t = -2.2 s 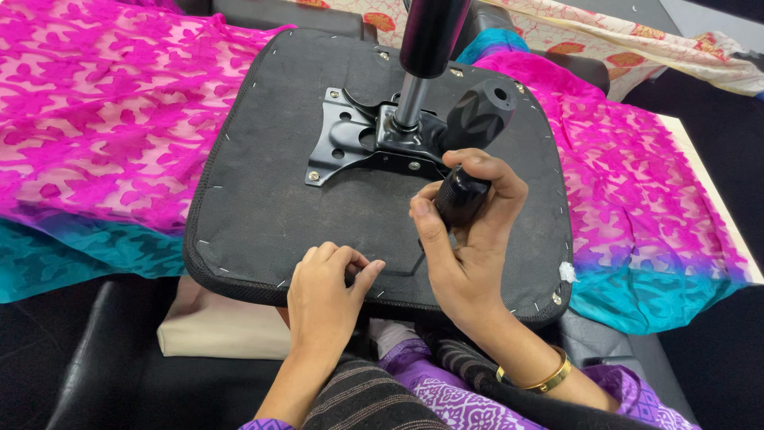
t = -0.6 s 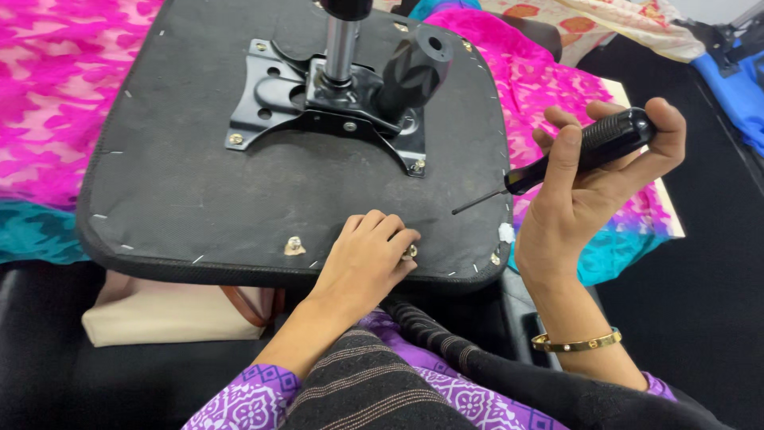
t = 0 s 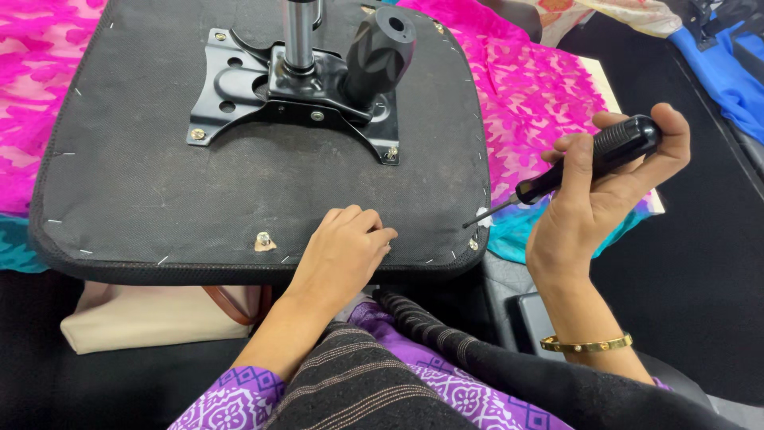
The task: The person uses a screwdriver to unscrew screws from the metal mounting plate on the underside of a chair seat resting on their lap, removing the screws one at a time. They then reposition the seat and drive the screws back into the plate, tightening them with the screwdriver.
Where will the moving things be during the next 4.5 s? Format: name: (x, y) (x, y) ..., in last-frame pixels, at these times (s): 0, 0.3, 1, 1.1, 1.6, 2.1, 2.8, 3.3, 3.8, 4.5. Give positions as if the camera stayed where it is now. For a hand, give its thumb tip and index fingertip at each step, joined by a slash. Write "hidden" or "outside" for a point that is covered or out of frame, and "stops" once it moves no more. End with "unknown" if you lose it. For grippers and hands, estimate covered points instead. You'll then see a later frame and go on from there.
black-handled screwdriver: (573, 167) (570, 163) (565, 168) (557, 166) (534, 181) (533, 185) (529, 184) (534, 184) (529, 213) (517, 219)
left hand: (390, 248)/(396, 235) (394, 242)/(394, 236) (434, 254)/(441, 220) (439, 243)/(443, 207) (316, 86)/(259, 41) outside outside (312, 63)/(257, 12) (462, 276)/(464, 246) (456, 261)/(456, 255)
right hand: (577, 138)/(653, 118) (573, 131)/(649, 109) (568, 140)/(633, 104) (559, 144)/(621, 106) (522, 159)/(573, 118) (519, 166)/(569, 118) (516, 165)/(567, 114) (548, 150)/(565, 132) (601, 144)/(565, 188) (575, 163)/(546, 192)

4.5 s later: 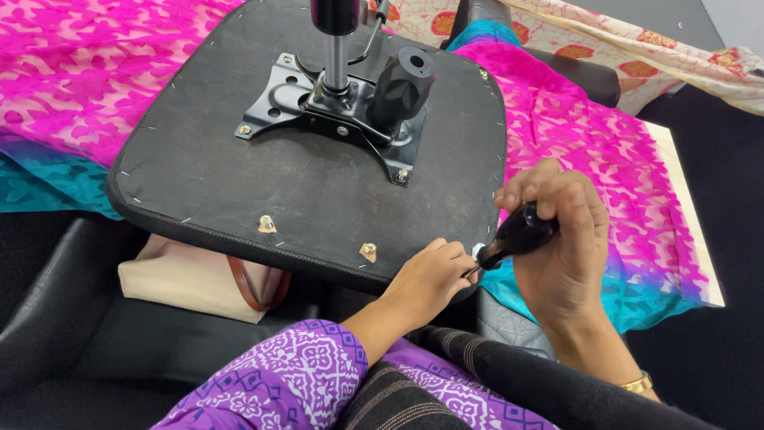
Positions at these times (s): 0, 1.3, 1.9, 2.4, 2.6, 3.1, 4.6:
black-handled screwdriver: (513, 238) (514, 221) (515, 226) (516, 227) (514, 235) (507, 240) (501, 241)
small metal screw: hidden (464, 272) (486, 281) (510, 314) (515, 323) (509, 329) (502, 329)
left hand: (470, 285)/(470, 279) (469, 284)/(469, 276) (426, 302)/(474, 259) (423, 308)/(473, 268) (413, 303)/(467, 264) (421, 309)/(466, 258) (463, 291)/(449, 282)
right hand: (571, 191)/(547, 218) (575, 185)/(551, 182) (557, 185)/(535, 179) (561, 179)/(521, 188) (560, 187)/(517, 200) (559, 191)/(512, 202) (546, 193)/(515, 197)

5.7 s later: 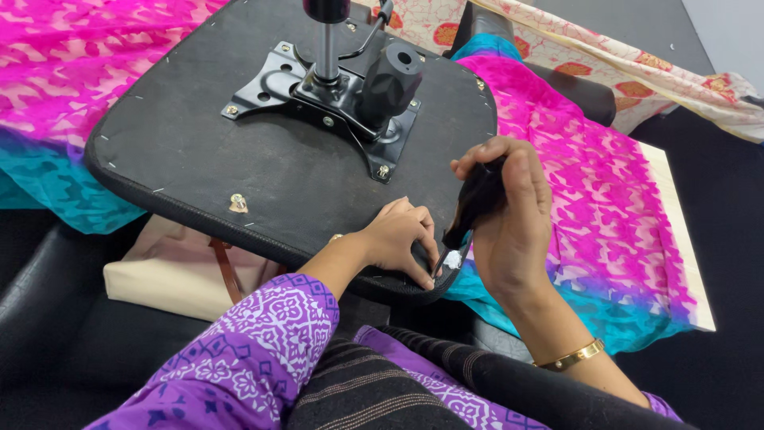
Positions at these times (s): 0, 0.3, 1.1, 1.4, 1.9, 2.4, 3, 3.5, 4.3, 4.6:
black-handled screwdriver: (470, 209) (478, 208) (470, 208) (472, 202) (466, 198) (464, 195) (467, 195) (465, 202) (464, 201) (476, 201)
right hand: (519, 154)/(484, 159) (543, 151)/(500, 166) (496, 150)/(484, 148) (524, 148)/(485, 157) (519, 148)/(479, 151) (507, 146)/(487, 143) (505, 151)/(492, 139) (508, 154)/(492, 157) (479, 160)/(484, 146) (535, 151)/(506, 153)

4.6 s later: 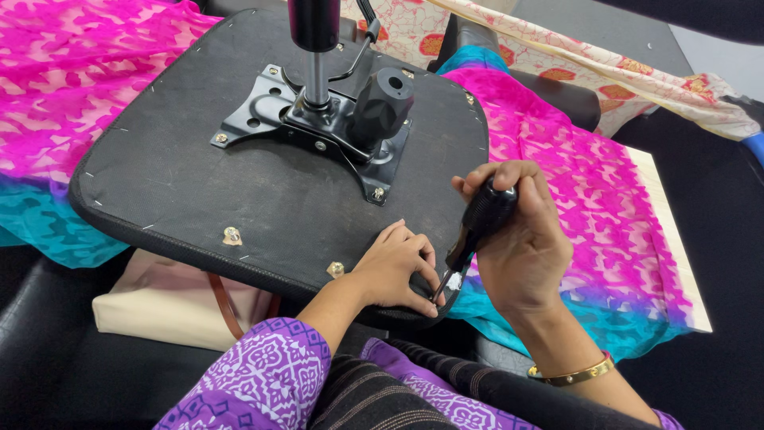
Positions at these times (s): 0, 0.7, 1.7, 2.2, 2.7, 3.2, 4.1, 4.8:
right hand: (532, 179)/(502, 182) (535, 172)/(500, 180) (527, 180)/(491, 171) (523, 181)/(491, 180) (523, 185)/(493, 175) (516, 190)/(490, 178) (531, 183)/(492, 185) (505, 203)/(490, 189)

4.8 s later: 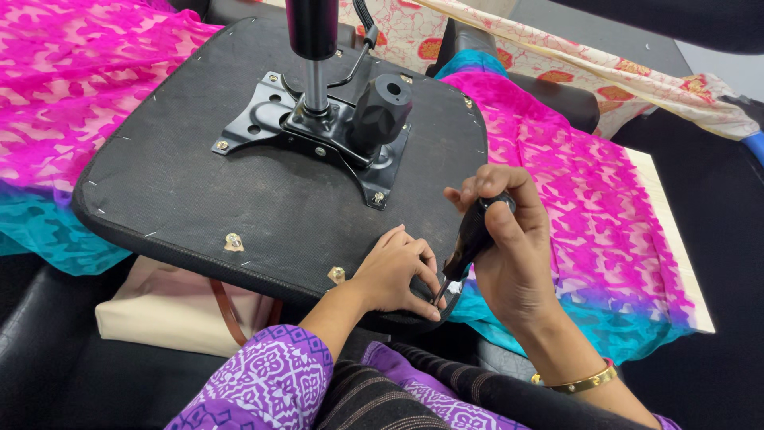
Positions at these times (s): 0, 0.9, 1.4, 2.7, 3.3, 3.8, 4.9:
black-handled screwdriver: (469, 241) (474, 240) (473, 237) (479, 239) (477, 238) (475, 238) (482, 229)
right hand: (501, 208)/(486, 194) (536, 186)/(490, 189) (531, 191)/(491, 185) (554, 190)/(495, 189) (532, 204)/(489, 188) (536, 199)/(490, 188) (532, 193)/(503, 169)

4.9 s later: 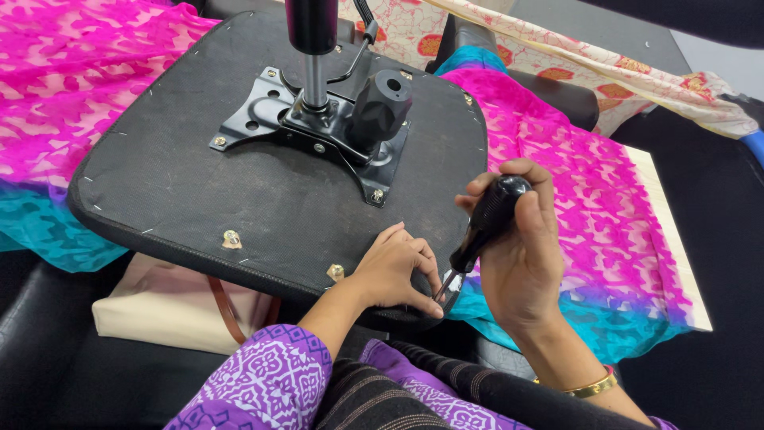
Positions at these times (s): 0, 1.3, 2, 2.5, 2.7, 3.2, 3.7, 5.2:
right hand: (533, 192)/(504, 167) (496, 193)/(492, 176) (518, 191)/(492, 173) (504, 197)/(491, 179) (533, 189)/(496, 179) (534, 185)/(493, 178) (517, 188)/(485, 191) (541, 180)/(494, 171)

